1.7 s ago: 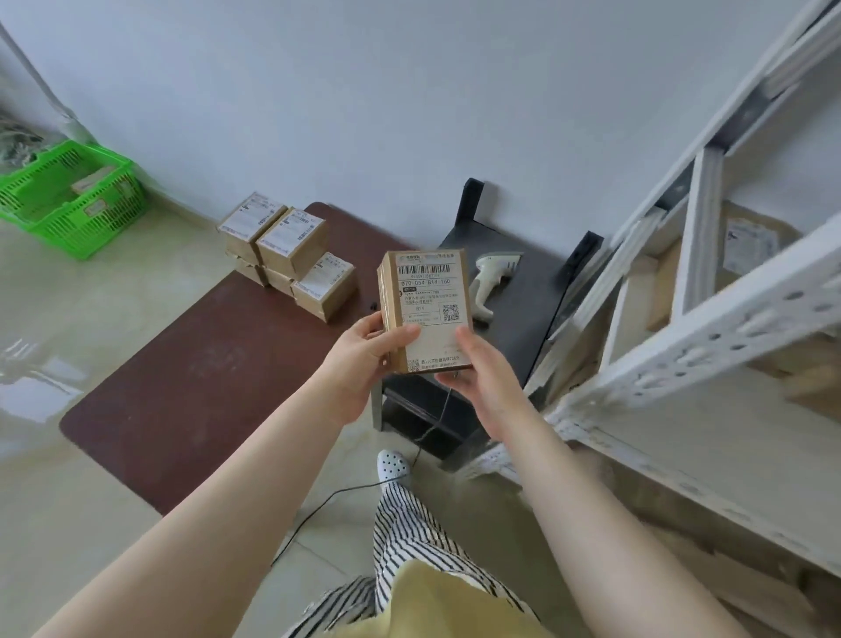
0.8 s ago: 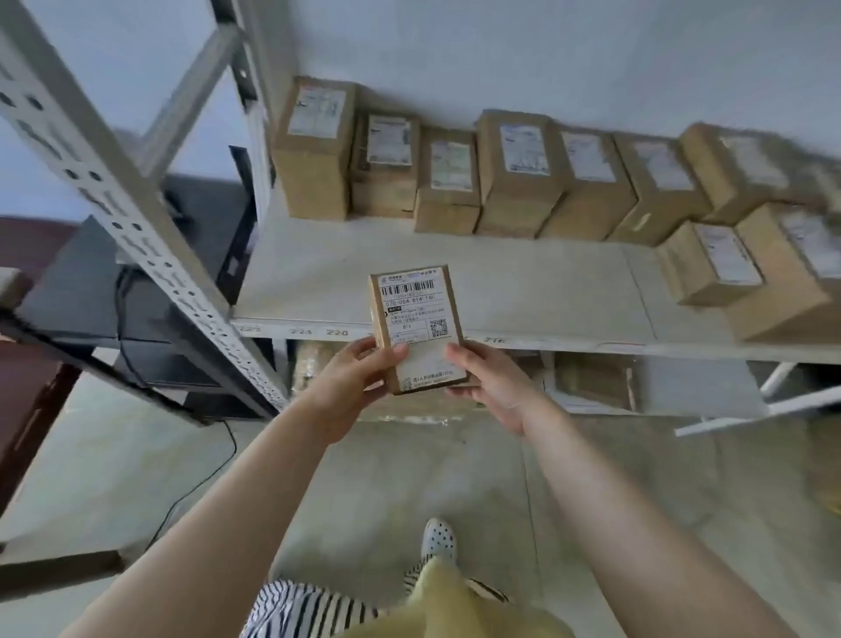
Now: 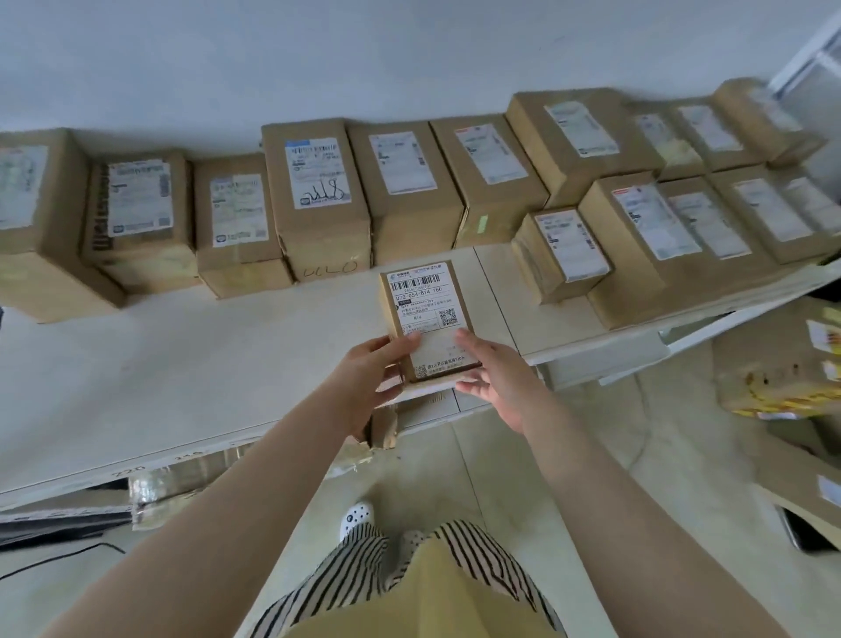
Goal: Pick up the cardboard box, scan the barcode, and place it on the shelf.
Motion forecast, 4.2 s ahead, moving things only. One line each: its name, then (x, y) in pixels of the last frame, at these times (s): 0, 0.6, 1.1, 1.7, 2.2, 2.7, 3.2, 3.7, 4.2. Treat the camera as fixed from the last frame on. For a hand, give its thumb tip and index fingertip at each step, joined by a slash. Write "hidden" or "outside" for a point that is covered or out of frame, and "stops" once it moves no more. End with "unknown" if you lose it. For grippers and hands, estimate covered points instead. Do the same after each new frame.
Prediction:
small cardboard box with shipping label: (428, 322) (537, 248) (540, 238) (543, 242) (526, 263) hidden hidden hidden hidden
left hand: (419, 339)/(417, 342) (509, 273)/(499, 287) (506, 260)/(500, 270) (509, 238)/(475, 273) (239, 436)/(244, 430) outside outside outside outside
right hand: (453, 332)/(447, 348) (531, 278)/(525, 292) (528, 270)/(525, 280) (528, 259)/(524, 291) (372, 346)/(369, 351) outside outside outside outside

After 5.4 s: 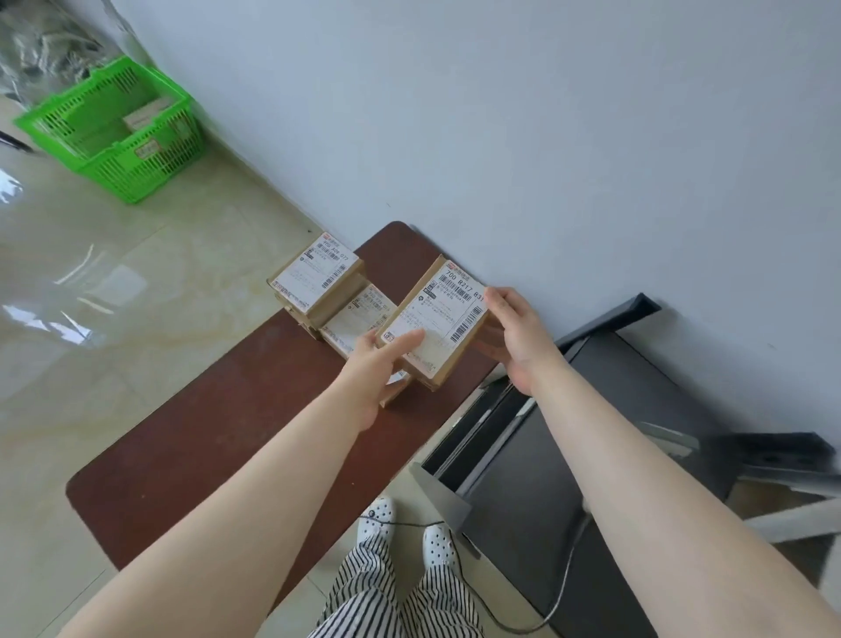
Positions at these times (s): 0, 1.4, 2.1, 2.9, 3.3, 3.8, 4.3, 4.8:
small cardboard box with shipping label: (438, 320) (501, 395) (479, 386) (488, 379) (494, 382) (497, 385) (531, 401) (546, 463)
gray handheld barcode scanner: (664, 442) (633, 444) (629, 472) (584, 436) (592, 441) (642, 468) (618, 468) (624, 454)
left hand: (422, 334)/(405, 332) (493, 421)/(488, 419) (455, 399)/(460, 400) (477, 400)/(477, 398) (484, 402)/(482, 399) (481, 407)/(481, 401) (514, 428)/(519, 423) (531, 505)/(537, 493)
right hand: (481, 292)/(476, 301) (626, 442)/(630, 440) (650, 511)/(629, 494) (592, 419)/(551, 426) (597, 424)/(561, 433) (639, 450)/(644, 468) (614, 458)/(626, 474) (614, 495)/(604, 473)

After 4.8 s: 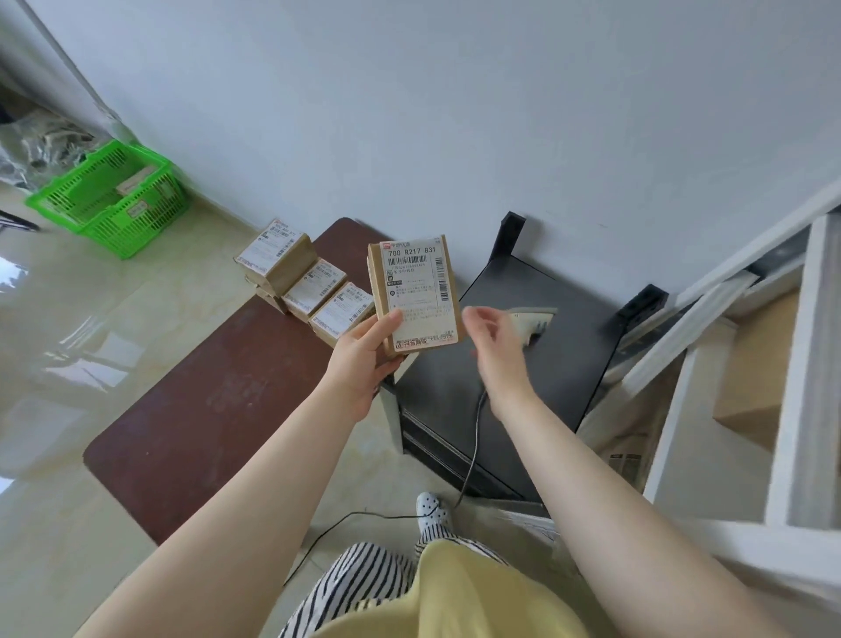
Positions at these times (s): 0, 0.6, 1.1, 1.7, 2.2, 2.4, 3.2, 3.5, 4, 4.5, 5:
small cardboard box with shipping label: (414, 295) (446, 618) outside outside outside outside outside outside outside outside hidden
left hand: (400, 314)/(407, 311) (427, 605)/(436, 579) outside outside outside outside outside outside outside outside outside
right hand: (466, 311)/(472, 312) (471, 624)/(465, 598) outside outside outside outside outside outside outside outside outside

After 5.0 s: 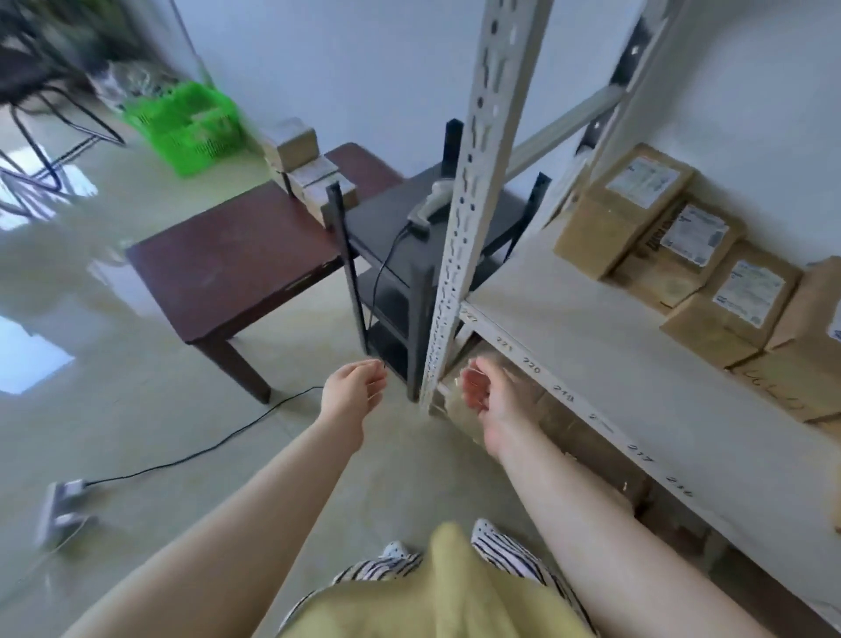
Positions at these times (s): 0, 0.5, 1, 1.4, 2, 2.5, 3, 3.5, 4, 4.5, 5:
small cardboard box with shipping label: (330, 197) (330, 197) (330, 197) (330, 197) (330, 197) (326, 192) (332, 138) (361, 117) (346, 124) (333, 126) (323, 116)
gray handheld barcode scanner: (432, 201) (432, 201) (432, 201) (432, 201) (432, 201) (432, 201) (432, 201) (432, 201) (428, 204) (400, 129) (360, 101)
left hand: (372, 369)/(379, 367) (270, 290)/(274, 289) (251, 204)/(255, 209) (257, 176)/(258, 182) (296, 187)/(289, 203) (307, 185)/(299, 198) (312, 131)/(317, 140) (337, 113)/(344, 122) (329, 125)/(334, 130) (315, 125)/(319, 129) (305, 117)/(308, 119)
right hand: (471, 364)/(467, 368) (342, 237)/(335, 239) (328, 128)/(327, 135) (321, 133)/(323, 140) (334, 176)/(341, 182) (342, 173)/(344, 177) (347, 113)/(348, 114) (390, 93)/(395, 97) (407, 194)/(433, 204) (389, 116)/(392, 125) (352, 79)/(359, 100)

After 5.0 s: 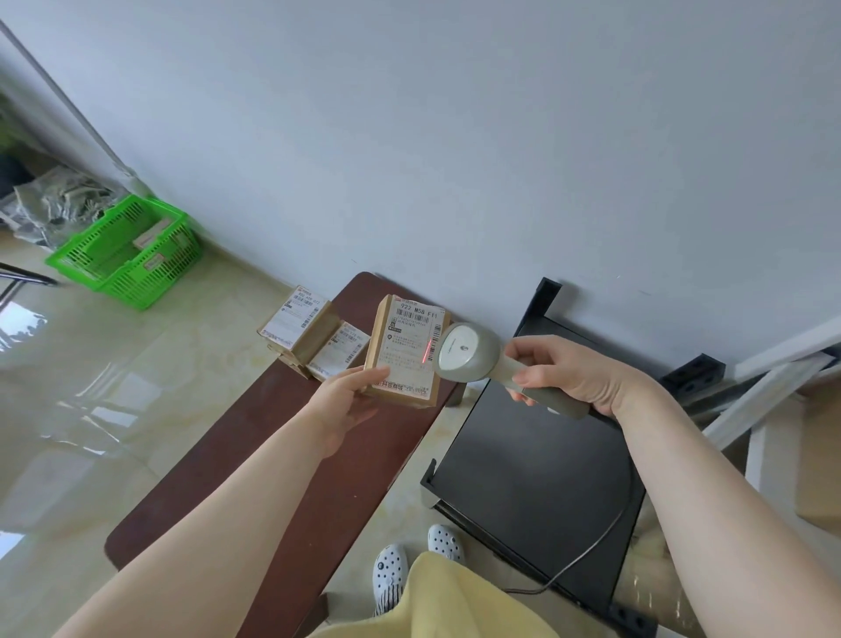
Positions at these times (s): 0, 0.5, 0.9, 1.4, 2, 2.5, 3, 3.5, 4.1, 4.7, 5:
small cardboard box with shipping label: (406, 350) (408, 344) (417, 337) (418, 340) (419, 360) (442, 358) (440, 369) outside outside outside outside
gray handheld barcode scanner: (499, 370) (489, 335) (463, 340) (469, 342) (567, 409) (551, 412) (555, 397) stops
left hand: (387, 372)/(391, 371) (392, 369)/(394, 369) (411, 364)/(410, 362) (410, 365)/(409, 363) (407, 385)/(403, 384) (430, 385)/(429, 383) (428, 399)/(428, 393) outside outside outside outside
right hand: (512, 379)/(507, 380) (488, 335)/(473, 341) (459, 321)/(441, 340) (465, 323)/(448, 341) (559, 394)/(575, 413) (549, 404)/(559, 419) (520, 381)/(530, 390) outside outside outside outside

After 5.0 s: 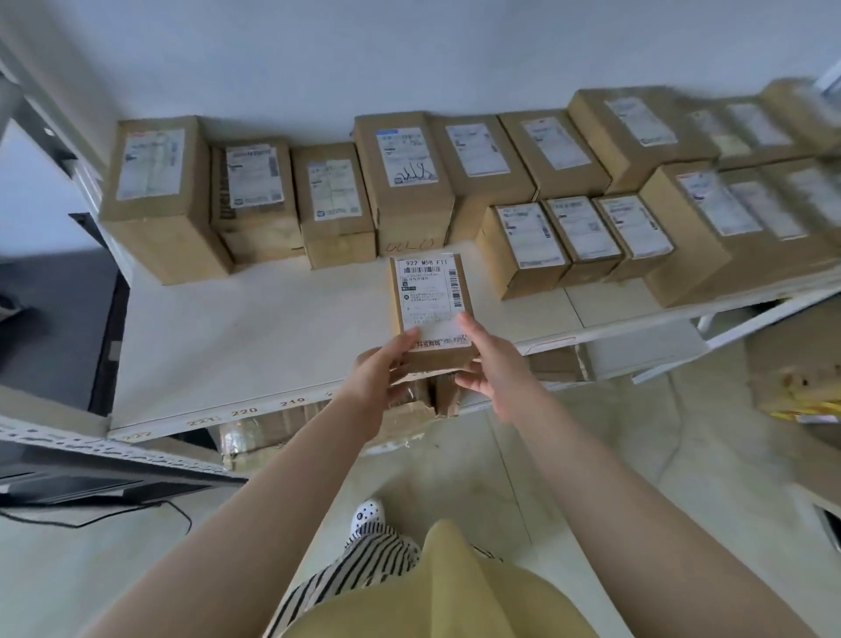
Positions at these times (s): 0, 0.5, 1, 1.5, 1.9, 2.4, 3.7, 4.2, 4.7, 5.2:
small cardboard box with shipping label: (431, 308) (478, 254) (484, 242) (484, 241) (485, 242) (483, 255) hidden hidden hidden hidden
left hand: (416, 334)/(419, 349) (462, 272)/(443, 285) (463, 269)/(458, 273) (473, 263)/(462, 270) (478, 251)/(443, 267) (380, 349)/(387, 350) outside outside outside outside
right hand: (457, 312)/(447, 338) (490, 271)/(485, 285) (493, 262)/(491, 280) (490, 260)/(490, 279) (493, 256)/(490, 288) (448, 313)/(453, 331) outside outside outside outside

